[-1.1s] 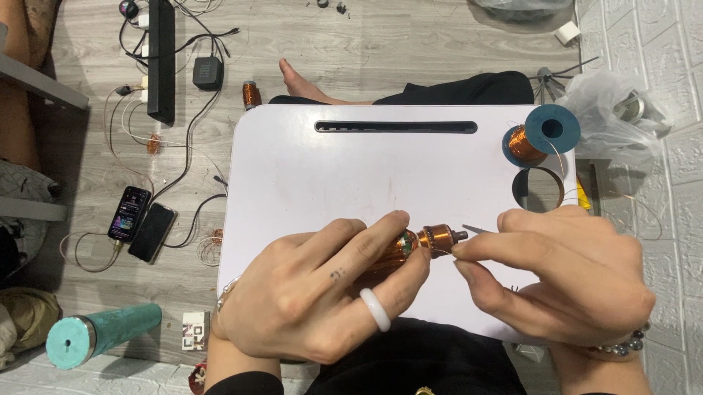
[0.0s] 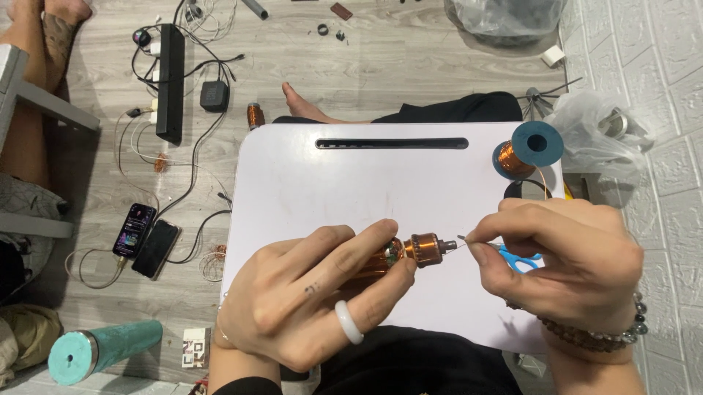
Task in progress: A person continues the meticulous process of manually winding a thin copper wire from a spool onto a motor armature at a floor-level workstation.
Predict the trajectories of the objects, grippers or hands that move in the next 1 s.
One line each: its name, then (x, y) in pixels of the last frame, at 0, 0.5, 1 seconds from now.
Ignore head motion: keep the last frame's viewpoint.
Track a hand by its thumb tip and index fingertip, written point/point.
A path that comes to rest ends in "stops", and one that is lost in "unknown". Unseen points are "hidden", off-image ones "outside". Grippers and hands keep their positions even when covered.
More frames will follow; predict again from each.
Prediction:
copper-wound motor armature: (409, 252) (396, 262) (382, 264)
thin copper wire strand: (459, 246) (461, 234) (461, 222)
left hand: (381, 250)/(411, 260) (378, 260)/(400, 265) (364, 259)/(386, 270)
right hand: (477, 230)/(478, 237) (489, 212)/(490, 224) (504, 196)/(506, 209)

